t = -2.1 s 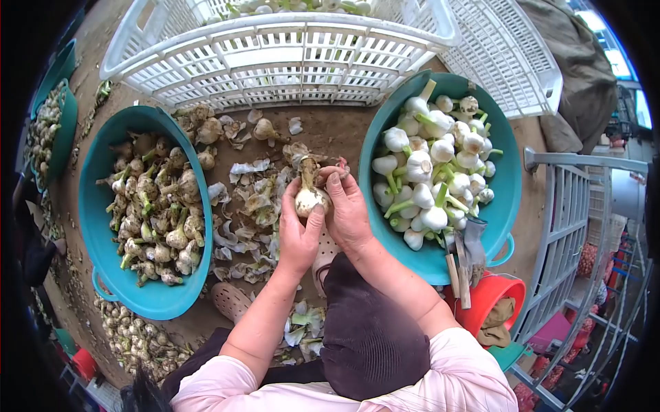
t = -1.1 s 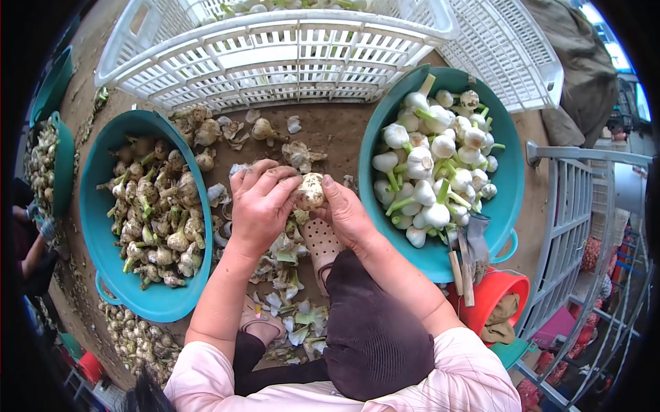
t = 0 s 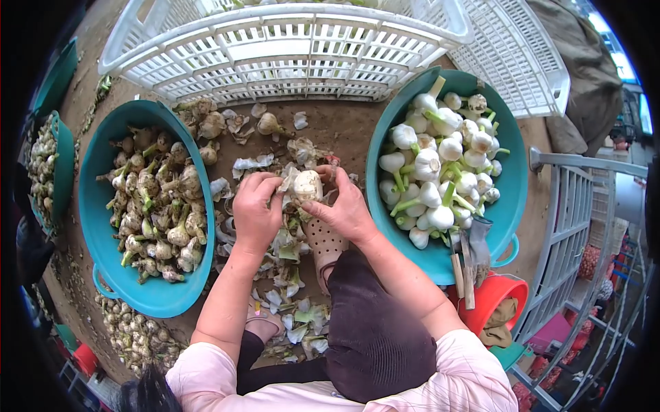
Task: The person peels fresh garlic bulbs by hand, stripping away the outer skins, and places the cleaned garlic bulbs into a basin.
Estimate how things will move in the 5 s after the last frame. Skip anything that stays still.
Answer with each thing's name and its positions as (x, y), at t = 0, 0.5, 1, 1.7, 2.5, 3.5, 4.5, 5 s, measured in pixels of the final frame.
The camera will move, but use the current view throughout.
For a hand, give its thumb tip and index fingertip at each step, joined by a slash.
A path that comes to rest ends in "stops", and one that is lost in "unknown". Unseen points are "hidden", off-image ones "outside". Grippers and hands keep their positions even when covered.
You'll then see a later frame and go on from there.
garlic bulb with green stem: (306, 186) (351, 195) (306, 201) (315, 214) (191, 400) outside outside outside
small red-handled knife: (333, 163) (357, 160) (316, 178) hidden hidden outside hidden hidden
left hand: (281, 190)/(278, 181) (255, 190)/(260, 183) (301, 188)/(303, 183) (304, 199)/(299, 197) (158, 408)/(157, 396) outside outside outside
right hand: (302, 202)/(321, 169) (352, 213)/(338, 170) (308, 205)/(304, 194) (323, 192)/(308, 201) (203, 405)/(175, 366) outside outside outside

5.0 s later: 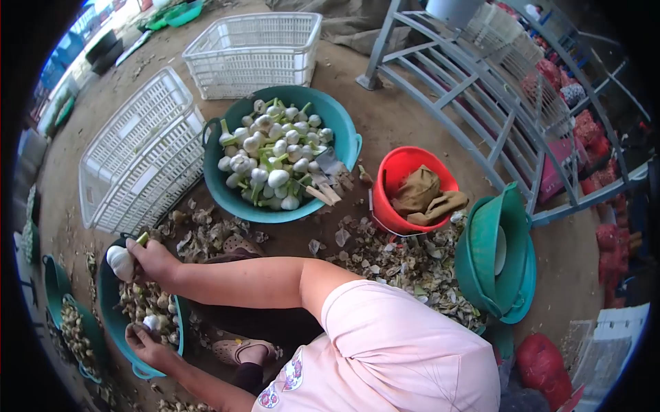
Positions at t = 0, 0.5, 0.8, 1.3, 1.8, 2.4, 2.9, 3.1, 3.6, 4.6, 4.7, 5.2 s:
garlic bulb with green stem: (122, 263) (119, 299) (122, 324) (126, 333) (130, 344) (127, 326) (127, 306) (129, 299) (219, 177) hidden hidden hidden
garlic bulb with green stem: hidden hidden hidden hidden hidden hidden hidden hidden hidden hidden (184, 243) (163, 245)
left hand: (133, 326)/(132, 321) (140, 337)/(140, 336) outside unknown
right hand: (129, 240)/(130, 258) (120, 278)/(122, 290) (115, 304)/(121, 312) (120, 317)/(125, 323) (120, 329)/(126, 334) (118, 311)/(124, 316) (121, 289)/(128, 294) (124, 278)/(131, 282) (234, 182)/(223, 189) (185, 242)/(189, 244) (182, 230)/(183, 236) (154, 229)/(153, 232)

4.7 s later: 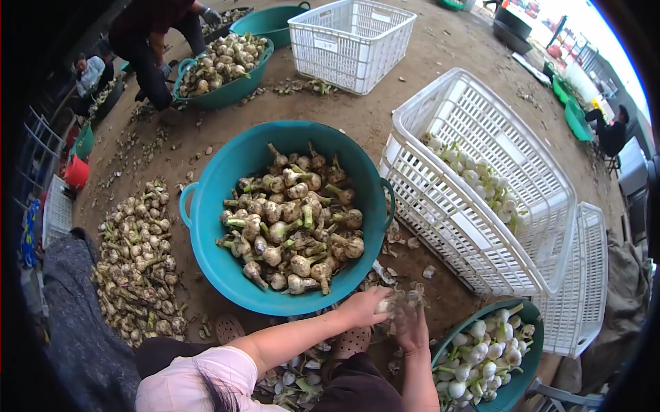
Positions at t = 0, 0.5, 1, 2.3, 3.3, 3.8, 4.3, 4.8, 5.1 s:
garlic bulb with green stem: (390, 306) (397, 311) (403, 318) (373, 316) (399, 303) (397, 318) (414, 310) (408, 326) (488, 324)
small red-handled knife: hidden (425, 302) hidden hidden (428, 300) (426, 301) (430, 311) (434, 319) (483, 309)
left hand: (385, 310)/(389, 292) (401, 314)/(398, 296) (401, 320)/(397, 294) (368, 302)/(371, 306) (391, 311)/(395, 303) (390, 310)/(389, 305) (374, 330)/(384, 318) (408, 339)/(390, 331) (376, 339)/(387, 328)
right hand: (409, 307)/(400, 306) (419, 303)/(413, 300) (418, 319)/(401, 308) (374, 334)/(374, 323) (412, 300)/(412, 298) (411, 314)/(410, 310) (435, 307)/(422, 302) (435, 323)/(426, 323) (490, 326)/(481, 312)

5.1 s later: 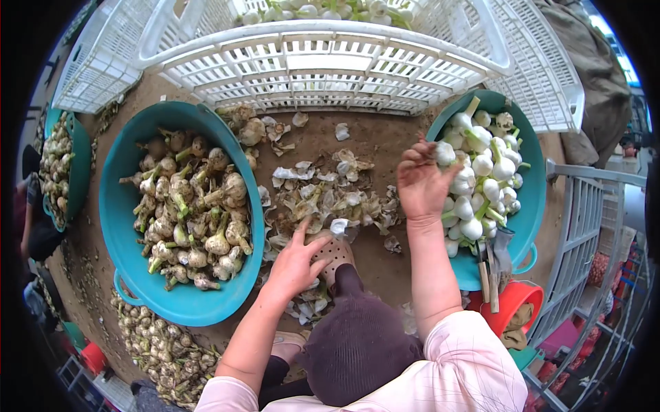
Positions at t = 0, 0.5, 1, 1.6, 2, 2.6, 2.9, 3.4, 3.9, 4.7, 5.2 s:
large garlic bulb with green stem: hidden hidden (309, 127) (309, 127) (306, 125) (315, 148) (337, 152) (175, 250) (263, 313) (421, 399) (436, 348)
dirty unpeeled garlic bulb: hidden hidden hidden (280, 186) (281, 186) (290, 191) (270, 236) hidden hidden hidden hidden
round unpeeled garlic bulb: (252, 131) (252, 131) (252, 131) (252, 131) (252, 131) (252, 131) (281, 213) hidden hidden hidden hidden
small red-handled knife: (421, 139) hidden hidden hidden hidden hidden hidden (152, 201) (270, 279) (457, 389) (476, 340)
left hand: (327, 260)/(328, 240) (286, 225)/(276, 212) (283, 216)/(267, 205) (288, 204)/(270, 193) (286, 195)/(270, 189) (304, 210)/(301, 191) (284, 240)/(289, 222) (309, 306)/(313, 294) (283, 311)/(282, 287) (294, 298)/(284, 280) (312, 142)/(299, 127)
right hand: (447, 155)/(421, 144) (235, 133)/(233, 132) (229, 138)/(223, 133) (310, 144)/(314, 134) (299, 126)/(311, 116) (313, 152)/(317, 144) (339, 133)/(343, 137) (162, 228)/(173, 215) (270, 300)/(279, 289) (468, 394)/(448, 390) (463, 317)/(448, 298)

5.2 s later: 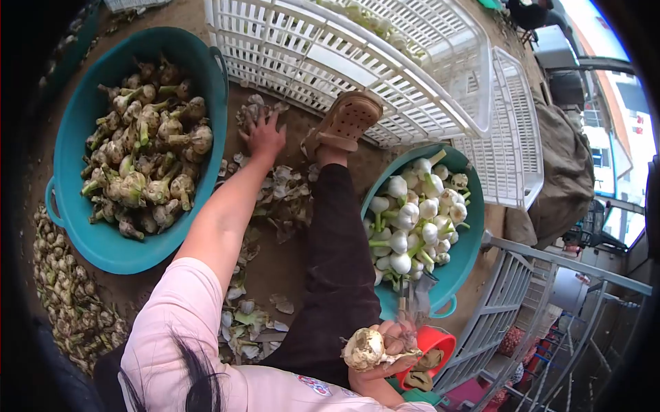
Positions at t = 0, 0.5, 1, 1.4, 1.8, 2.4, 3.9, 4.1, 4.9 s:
large garlic bulb with green stem: (364, 349) (373, 346) (342, 351) (332, 349) (325, 358) (324, 363) outside (128, 332) (154, 268)
small red-handled knife: (400, 355) (411, 323) (384, 332) (376, 340) (370, 343) (358, 335) hidden hidden hidden
pile of loose garlic skins: (276, 201) (235, 270) (232, 309) (269, 306) (254, 331) (266, 335) stops
left hand: (286, 133)/(281, 114) (239, 217)/(240, 194) (202, 280)/(200, 271) (270, 302)/(267, 286) (223, 328)/(213, 308) (238, 229)/(231, 210) unknown
right hand: (399, 319)/(384, 301) (327, 182)/(331, 173) (388, 364)/(374, 351) (380, 369)/(369, 348) (376, 375)/(357, 357) (351, 365)/(344, 350) unknown

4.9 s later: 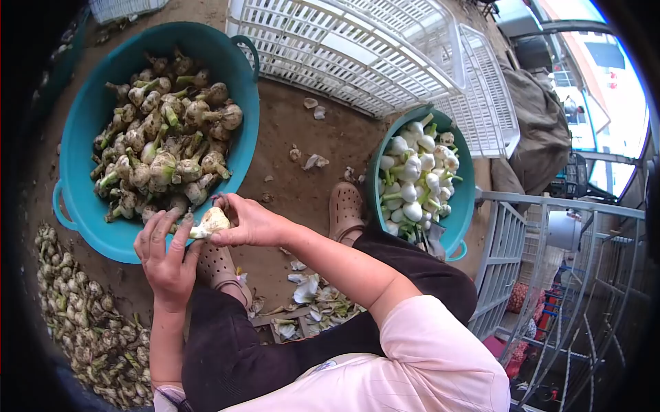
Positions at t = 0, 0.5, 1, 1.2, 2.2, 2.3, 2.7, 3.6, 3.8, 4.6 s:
large garlic bulb with green stem: (213, 221) (203, 231) (236, 199) (234, 204) (226, 226) (236, 211) (274, 174) (264, 196) (265, 194) (320, 106)
small red-handled knife: hidden (217, 209) (240, 183) (251, 172) (235, 180) (244, 170) (249, 171) (258, 173) (262, 173) (289, 111)
left hand: (195, 239)/(182, 216) (179, 224)/(187, 224) (238, 260)/(236, 255) (232, 242)/(221, 240) (213, 232)/(207, 225) (225, 217)/(220, 209) (255, 245)/(254, 234) (250, 196)/(248, 185) (259, 205)/(255, 198) (205, 190)/(198, 177)
right hand: (211, 239)/(213, 203) (226, 236)/(216, 221) (250, 183)/(248, 187) (243, 187)/(244, 189) (225, 210)/(241, 198) (231, 204)/(246, 188) (282, 149)/(275, 161) (275, 159)/(265, 177) (276, 162)/(264, 178) (342, 104)/(318, 103)

